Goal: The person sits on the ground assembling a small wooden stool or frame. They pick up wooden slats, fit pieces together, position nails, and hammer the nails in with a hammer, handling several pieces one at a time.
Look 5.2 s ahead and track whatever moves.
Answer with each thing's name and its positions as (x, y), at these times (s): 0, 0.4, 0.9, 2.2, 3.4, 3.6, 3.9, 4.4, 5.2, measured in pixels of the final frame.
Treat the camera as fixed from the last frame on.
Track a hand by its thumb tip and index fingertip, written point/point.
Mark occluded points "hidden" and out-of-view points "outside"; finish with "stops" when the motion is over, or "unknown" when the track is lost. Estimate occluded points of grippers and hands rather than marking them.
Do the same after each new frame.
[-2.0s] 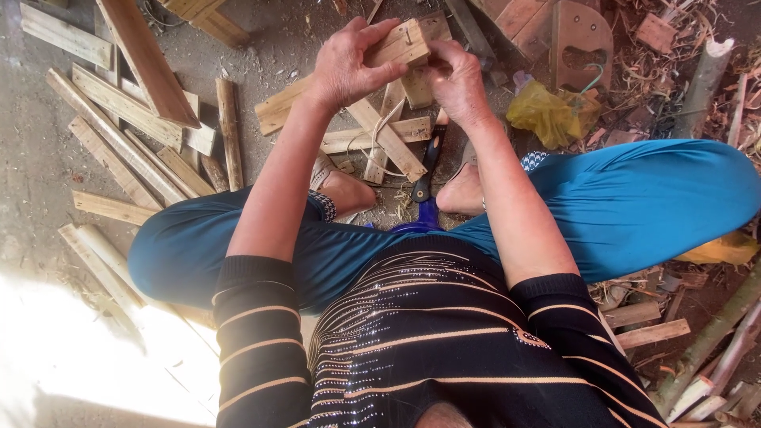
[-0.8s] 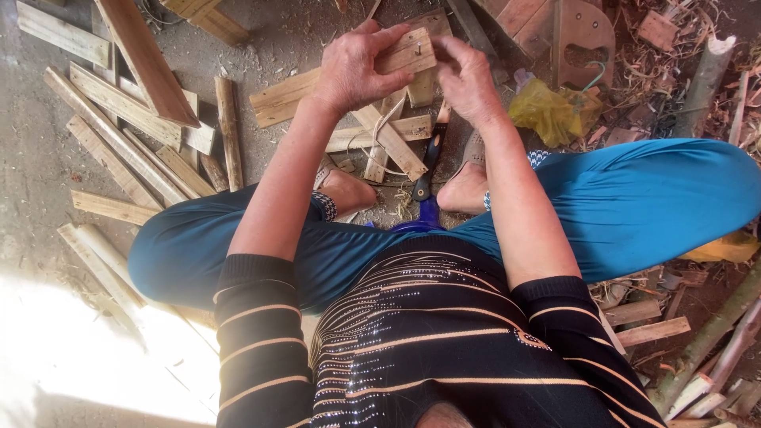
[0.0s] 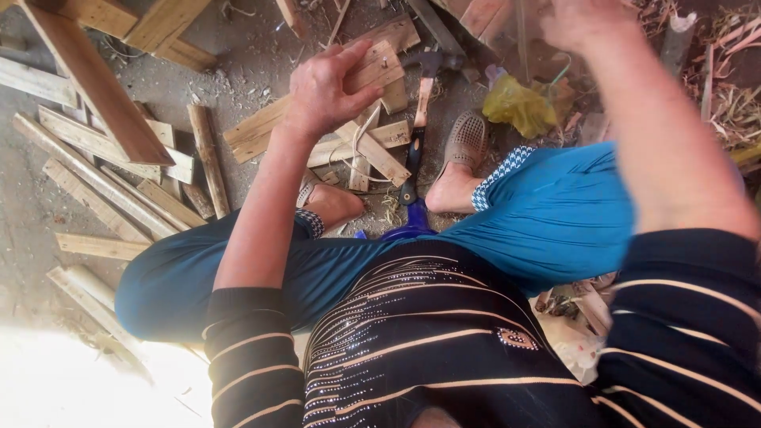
claw hammer with black grip: (420, 122) (420, 122) (437, 118) (435, 102) (457, 93) (418, 120) (473, 86) (432, 126) (431, 99)
left hand: (375, 93)/(366, 41) (374, 97)/(364, 47) (376, 94)/(364, 44) (374, 93)/(361, 43) (373, 91)/(362, 48) (375, 88)/(363, 52) (373, 91)/(361, 52) (380, 83)/(365, 62) (375, 93)/(366, 53)
right hand: (562, 34)/(554, 15) (427, 121)/(437, 125) (430, 112)/(433, 110) (451, 130)/(448, 96) (469, 130)/(475, 86) (447, 147)/(436, 98) (476, 125)/(490, 71) (454, 154)/(451, 107) (450, 140)/(451, 91)

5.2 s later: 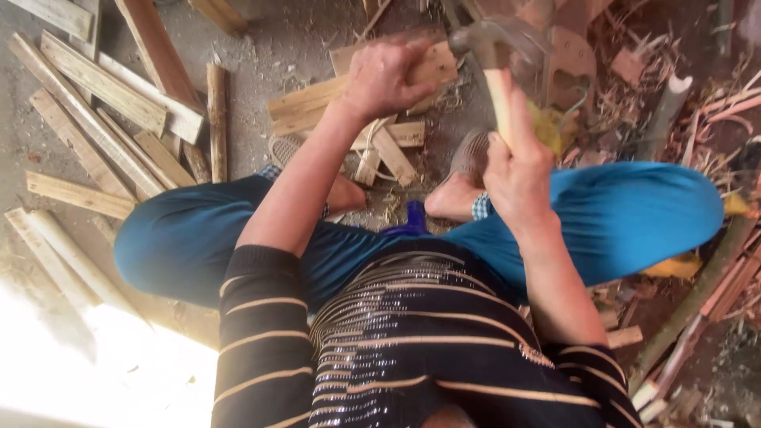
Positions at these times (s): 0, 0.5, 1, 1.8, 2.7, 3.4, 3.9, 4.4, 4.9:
claw hammer with black grip: (502, 101) (489, 94) (491, 93) (456, 138) (428, 150) stops
L-shaped nailed wooden frame piece: (363, 89) (363, 86) (359, 90) (358, 93) (332, 81) (295, 67) (316, 56) (370, 51) (434, 56)
left hand: (425, 92)/(425, 54) (421, 88)/(419, 57) (420, 88)/(418, 53) (425, 82)/(413, 32) (396, 74)/(377, 22) (358, 55)/outside (299, 62)/(279, 45) (279, 83)/(282, 72) (358, 86)/(357, 87)
right hand: (498, 147)/(515, 100) (489, 145)/(504, 96) (488, 138)/(504, 91) (449, 125)/(446, 123) (403, 77)/(404, 52) (358, 57)/(356, 30) (376, 51)/(373, 32) (442, 46)/(446, 16) (484, 39)/(505, 9)

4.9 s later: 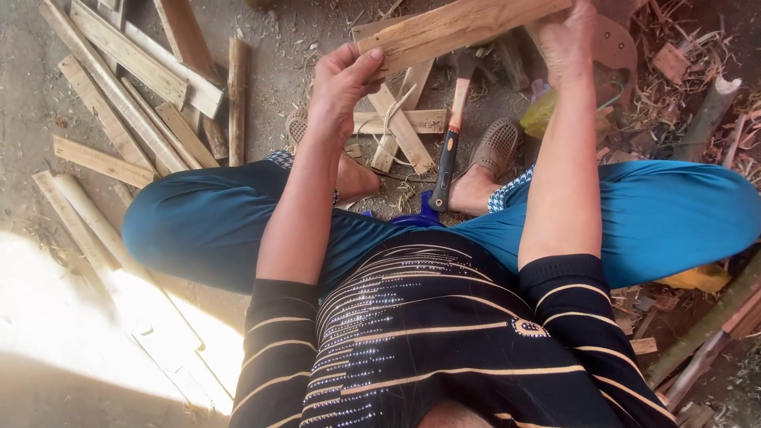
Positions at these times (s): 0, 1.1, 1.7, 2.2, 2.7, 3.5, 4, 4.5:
L-shaped nailed wooden frame piece: (461, 26) (478, 27) (481, 42) (483, 42) (498, 30) (506, 30) (530, 26) (531, 19)
flat pale wooden slat: (401, 128) (401, 128) (401, 128) (401, 128) (388, 117) (386, 113) (322, 46) (291, 54)
short wooden slat with nail holes: (392, 122) (392, 122) (392, 122) (392, 122) (392, 122) (392, 122) (392, 122) (357, 63)
left hand: (377, 55)/(377, 55) (397, 58)/(397, 41) (418, 66)/(447, 51) (448, 80)/(481, 59) (372, 106)/(368, 79) (385, 117)/(391, 102) (313, 44)/(317, 50) (357, 98)/(354, 58)
right hand: (518, 10)/outside (503, 9)/(518, 9) (469, 38)/(474, 27) (461, 44)/(492, 7) (502, 28)/(501, 23) (520, 29)/(519, 26) (533, 34)/(527, 36) (530, 26)/(522, 27)

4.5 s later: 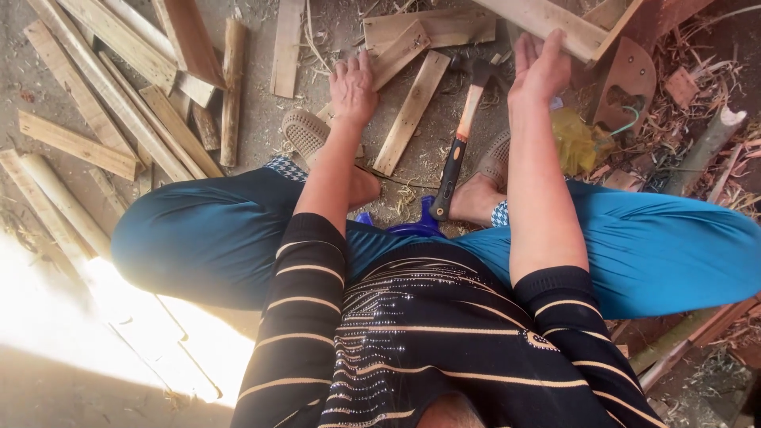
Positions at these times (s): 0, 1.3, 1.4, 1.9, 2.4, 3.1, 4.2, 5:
claw hammer with black grip: (461, 137) (490, 141) (492, 145) (502, 146) (489, 139) (464, 113) (478, 129) (483, 108)
L-shaped nailed wooden frame piece: (561, 24) (570, 38) stops
short wooden slat with nail holes: (375, 71) (431, 86) (428, 79) (423, 93) (429, 88) (415, 88) stops
left hand: (363, 92)/(362, 49) (399, 27)/(386, 3) (401, 40)/(388, 26) (388, 90)/(382, 68) (397, 95)/(385, 77) (373, 96)/(372, 96) (399, 99)/(385, 95) (394, 88)/(384, 85)
right hand: (561, 33)/(550, 31) (477, 122)/(466, 117) (481, 128)/(475, 121) (491, 139)/(493, 125) (479, 141)/(484, 134) (469, 125)/(468, 117) (469, 120)/(472, 109) (474, 113)/(483, 87)

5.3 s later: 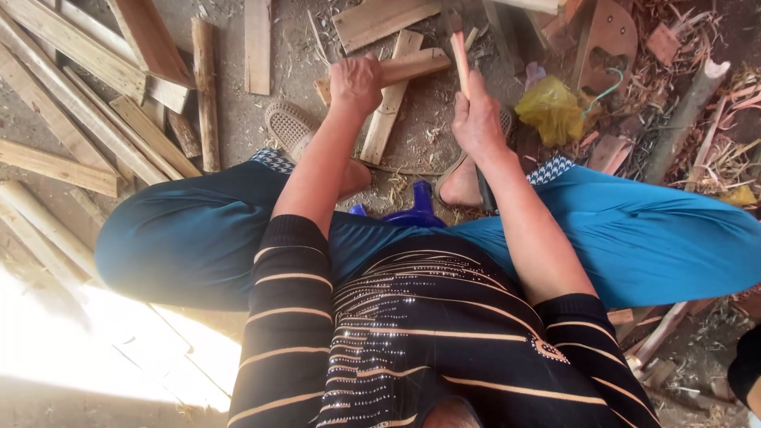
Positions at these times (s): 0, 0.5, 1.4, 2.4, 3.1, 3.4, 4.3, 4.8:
claw hammer with black grip: (467, 93) (467, 97) (473, 112) (476, 120) (454, 136) stops
short wooden slat with nail holes: (384, 73) (383, 72) (379, 74) (383, 70) (422, 74) (442, 65) (419, 73) (366, 86)
small metal nail: hidden hidden hidden hidden hidden hidden (459, 73) (510, 43)
left hand: (370, 78)/(360, 76) (366, 78)/(360, 67) (361, 83)/(357, 73) (362, 92)/(364, 93) (396, 120)/(403, 104) (420, 107)/(420, 102) (459, 59)/(457, 76) (382, 1)/(394, 42)
right hand: (460, 101)/(465, 80) (459, 98)/(461, 82) (463, 100)/(463, 98) (465, 110)/(466, 100) (482, 43)/(476, 60) (483, 52)/(479, 69) (479, 67)/(469, 74) (509, 62)/(498, 72)

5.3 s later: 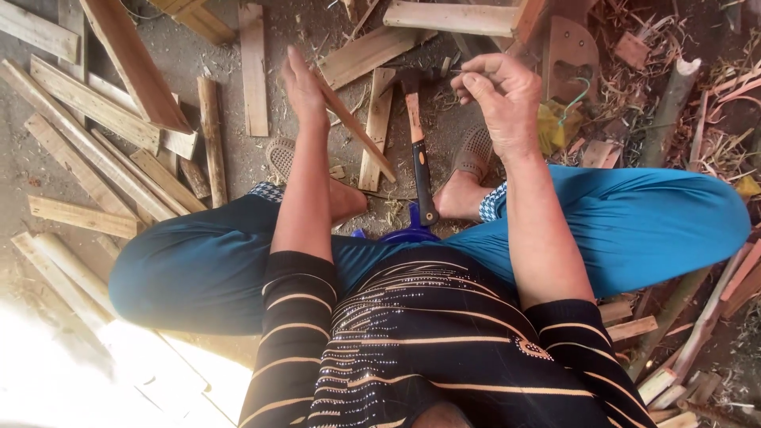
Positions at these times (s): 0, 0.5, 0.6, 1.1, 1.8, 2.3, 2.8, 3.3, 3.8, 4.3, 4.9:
claw hammer with black grip: (419, 144) (419, 144) (419, 144) (419, 144) (366, 86) (331, 46) (329, 47) (323, 47) (310, 33) (308, 38) (309, 40)
small metal nail: (457, 71) (443, 76) (438, 79) (373, 65) (336, 59) (315, 56) (316, 57) (318, 62) (316, 64) (312, 60) hidden
left hand: (292, 50)/(295, 58) (439, 81)/(446, 72) (434, 82)/(440, 74) (371, 66)/(373, 59) (311, 61)/(313, 59) (313, 63)/(312, 57) (316, 62)/(310, 60) stops
right hand: (464, 80)/(464, 68) (447, 79)/(443, 82) (442, 80)/(437, 83) (406, 139)/(426, 115) (392, 118)/(388, 114) (366, 88)/(362, 80) (363, 88)/(361, 78) (358, 85)/(358, 81) (354, 80)/(352, 75) stops

